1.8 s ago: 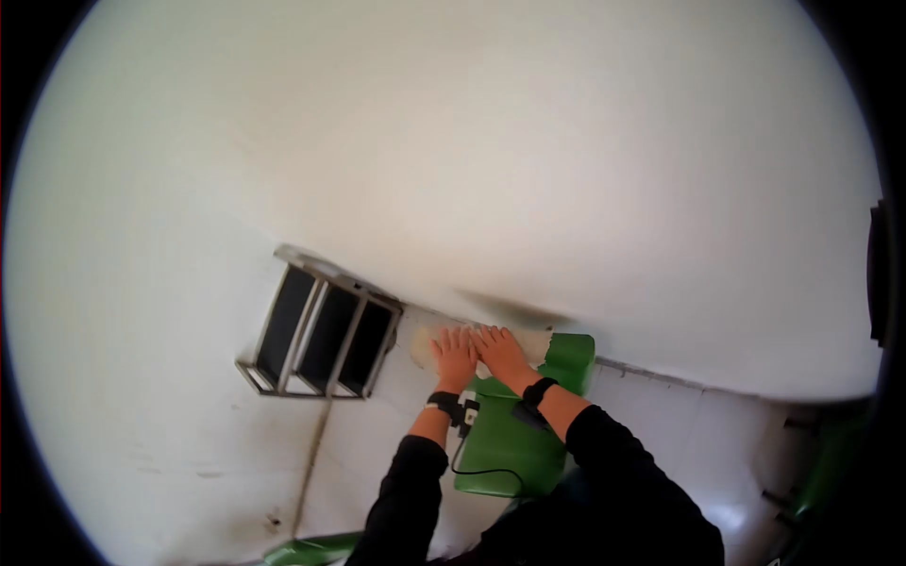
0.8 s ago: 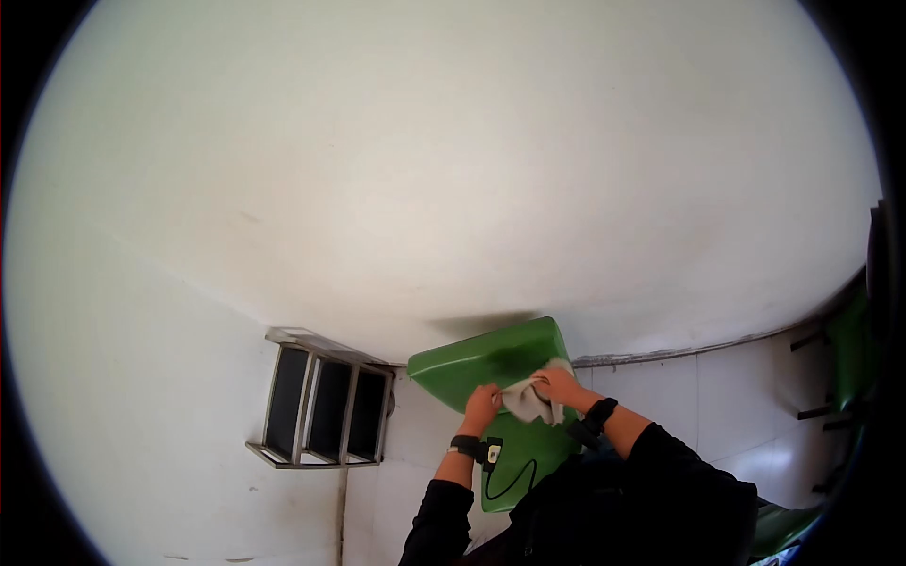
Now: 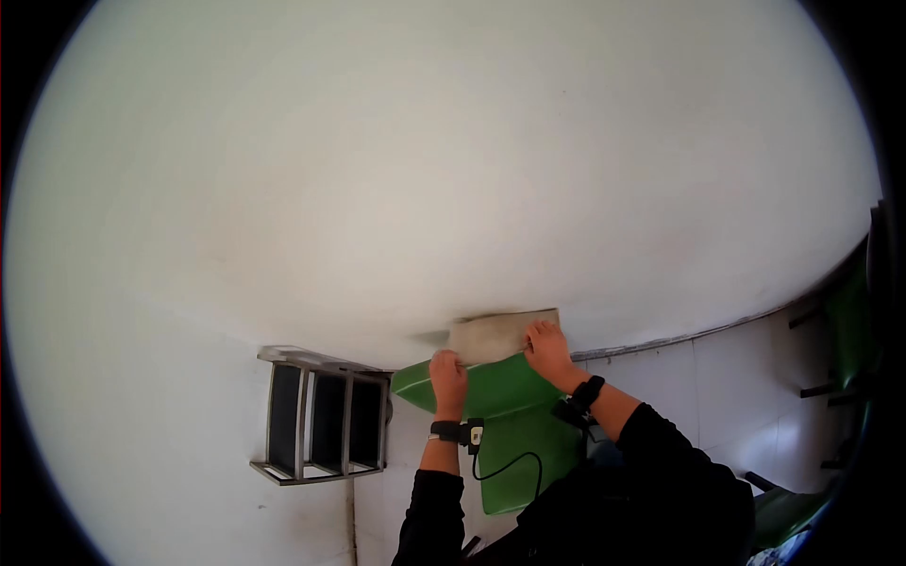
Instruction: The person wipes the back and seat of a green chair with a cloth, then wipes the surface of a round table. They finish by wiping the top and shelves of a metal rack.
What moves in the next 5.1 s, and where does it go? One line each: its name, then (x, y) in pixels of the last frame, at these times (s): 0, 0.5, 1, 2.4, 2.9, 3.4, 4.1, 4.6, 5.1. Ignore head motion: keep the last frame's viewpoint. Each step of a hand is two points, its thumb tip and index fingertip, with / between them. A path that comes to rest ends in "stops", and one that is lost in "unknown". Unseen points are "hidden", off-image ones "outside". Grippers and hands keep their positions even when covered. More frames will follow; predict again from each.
beige cleaning cloth: (498, 337) (498, 352) (501, 370) (474, 369) (480, 357) (459, 366) (507, 351) (491, 351) (462, 363)
left hand: (456, 361)/(455, 358) (456, 367)/(451, 354) (454, 388)/(452, 388) (429, 385)/(426, 380) (498, 367)/(482, 347) (450, 369)/(437, 358) (504, 356)/(495, 337) (469, 364)/(467, 345) (445, 374)/(439, 356)
right hand: (530, 344)/(532, 342) (537, 336)/(540, 332) (542, 361)/(548, 364) (528, 348)/(529, 337) (514, 365)/(505, 335) (472, 375)/(460, 351) (511, 357)/(503, 335) (480, 365)/(474, 343) (457, 369)/(448, 351)

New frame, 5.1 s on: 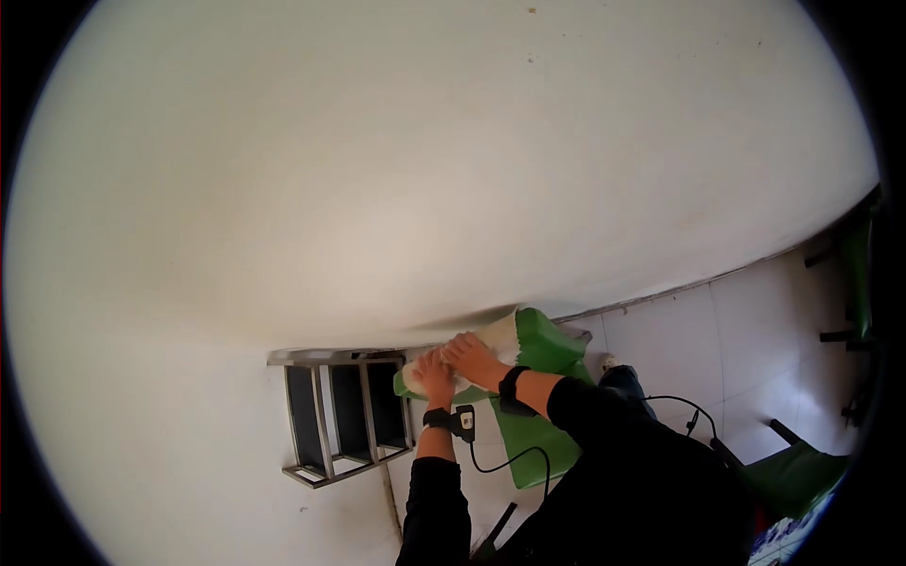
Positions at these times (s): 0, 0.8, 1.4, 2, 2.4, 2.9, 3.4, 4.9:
beige cleaning cloth: (464, 354) (508, 333) (511, 331) (510, 330) (511, 330) (514, 332) (525, 330) (439, 368)
left hand: (448, 366)/(439, 347) (510, 345)/(501, 322) (511, 348)/(501, 328) (518, 352)/(501, 328) (512, 356)/(497, 330) (511, 349)/(499, 326) (512, 340)/(504, 319) (409, 382)/(399, 371)
right hand: (459, 362)/(446, 346) (534, 352)/(523, 327) (531, 353)/(523, 325) (526, 345)/(519, 313) (525, 360)/(518, 332) (520, 347)/(508, 325) (522, 342)/(522, 314) (430, 377)/(409, 372)

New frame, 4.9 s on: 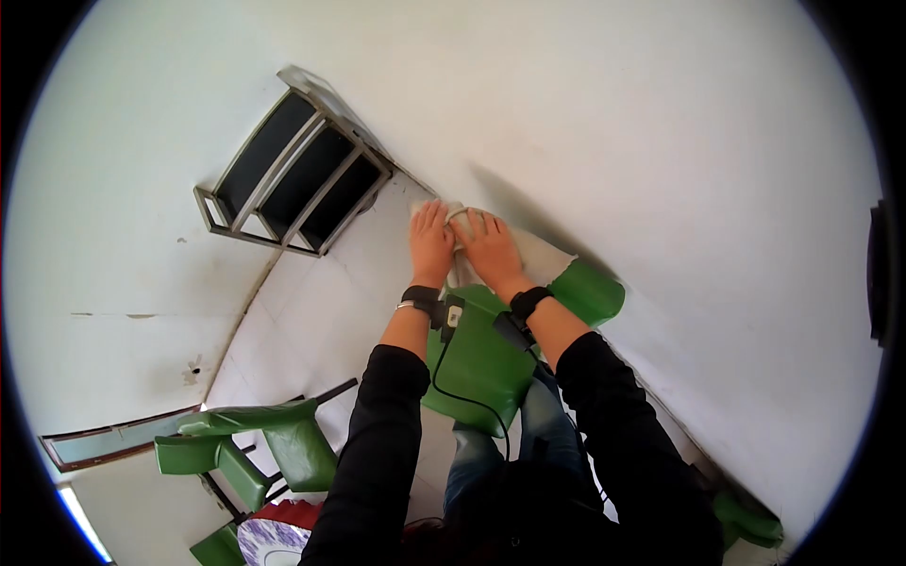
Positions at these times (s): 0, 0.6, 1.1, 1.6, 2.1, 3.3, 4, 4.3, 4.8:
beige cleaning cloth: (488, 246) (471, 360) (478, 400) (433, 373) (444, 374) (438, 355) (424, 363) (432, 326) (516, 348)
left hand: (443, 227)/(444, 207) (467, 374)/(466, 354) (458, 410)/(459, 407) (424, 402)/(424, 394) (425, 392)/(412, 386) (445, 378)/(433, 361) (430, 377)/(417, 365) (434, 343)/(423, 333) (522, 371)/(518, 354)
right hand: (469, 245)/(457, 220) (472, 364)/(470, 356) (495, 400)/(487, 393) (480, 366)/(469, 360) (480, 353)/(481, 344) (455, 366)/(446, 349) (446, 373)/(431, 361) (440, 330)/(435, 310) (538, 365)/(541, 344)

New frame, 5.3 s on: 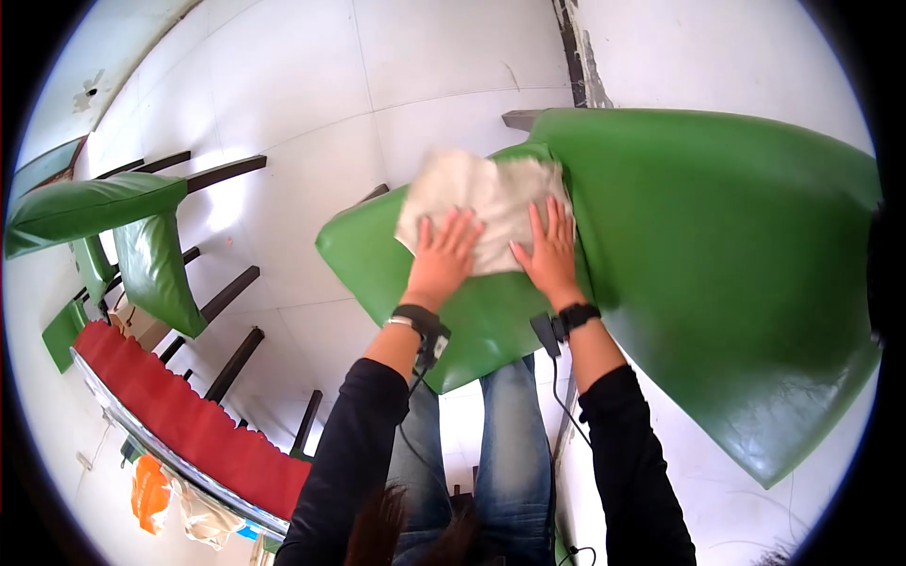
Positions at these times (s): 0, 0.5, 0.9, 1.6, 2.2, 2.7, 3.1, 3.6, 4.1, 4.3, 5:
beige cleaning cloth: (484, 209) (422, 311) (550, 275) (429, 504) (250, 551) (223, 508) (223, 488) (192, 467) (141, 424) (138, 423) (210, 481)
left hand: (468, 257)/(478, 224) (448, 348)/(435, 318) (550, 329)/(553, 309) (404, 500)/(401, 484) (248, 556)/(242, 550) (267, 519)/(247, 512) (262, 503)/(242, 494) (219, 479)/(204, 471) (165, 438)/(153, 431) (164, 439)/(150, 432) (252, 499)/(227, 489)
right hand: (515, 243)/(535, 205) (461, 345)/(455, 318) (568, 301)/(574, 276) (451, 529)/(441, 505) (253, 551)/(242, 539) (253, 527)/(235, 524) (255, 507)/(237, 502) (213, 484)/(196, 480) (150, 435)/(137, 426) (145, 434)/(134, 426) (235, 501)/(222, 495)

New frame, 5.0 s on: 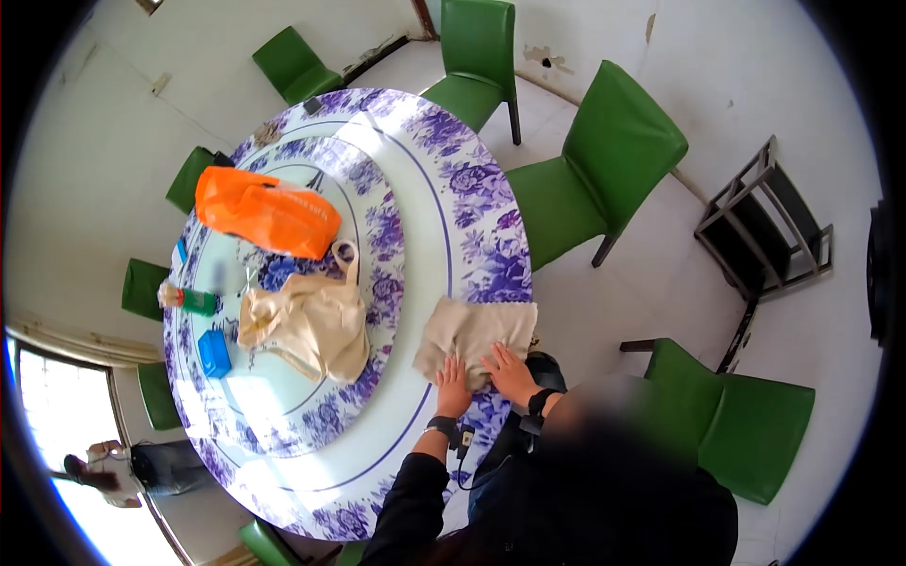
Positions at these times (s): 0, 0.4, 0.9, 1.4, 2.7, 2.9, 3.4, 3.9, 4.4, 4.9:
beige cleaning cloth: (474, 337) (462, 384) (485, 311) (468, 222) (478, 355) (478, 349) (477, 295) (468, 255) (471, 176) (510, 108)
left hand: (466, 390)/(460, 358) (466, 439)/(453, 411) unknown
right hand: (493, 374)/(485, 357) (485, 414)/(476, 400) (512, 341)/(507, 315) (496, 227)/(492, 213) (509, 375)/(503, 364) (512, 368)/(503, 358) (513, 300)/(503, 296) (507, 259)/(495, 254) (502, 171)/(495, 168) (531, 102)/(526, 100)

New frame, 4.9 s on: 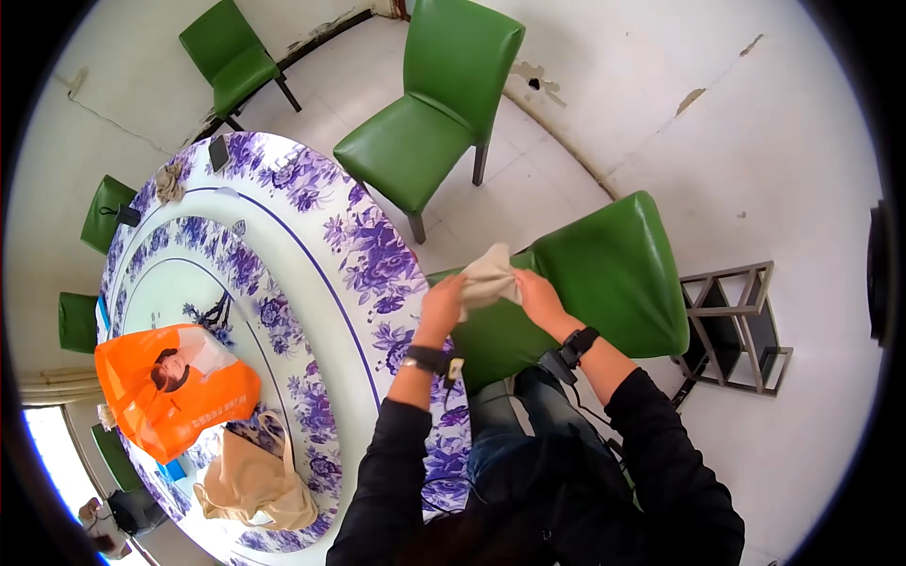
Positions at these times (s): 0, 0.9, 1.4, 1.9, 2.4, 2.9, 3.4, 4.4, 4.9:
beige cleaning cloth: (487, 279) (398, 417) (373, 349) (507, 302) (651, 331) (666, 231) (645, 209) (650, 243) (672, 297)
left hand: (454, 295)/(462, 277) (408, 454)/(385, 431) (364, 373)/(338, 346) (487, 337)/(495, 309) (634, 304)/(633, 295) (645, 268)/(649, 255) (651, 250)/(655, 224) (653, 280)/(664, 263) (669, 331)/(682, 318)
right hand: (520, 281)/(513, 270) (439, 434)/(413, 432) (393, 365)/(381, 354) (556, 320)/(544, 313) (689, 346)/(688, 337) (693, 271)/(691, 267) (661, 245)/(659, 223) (669, 280)/(666, 272) (683, 334)/(681, 322)

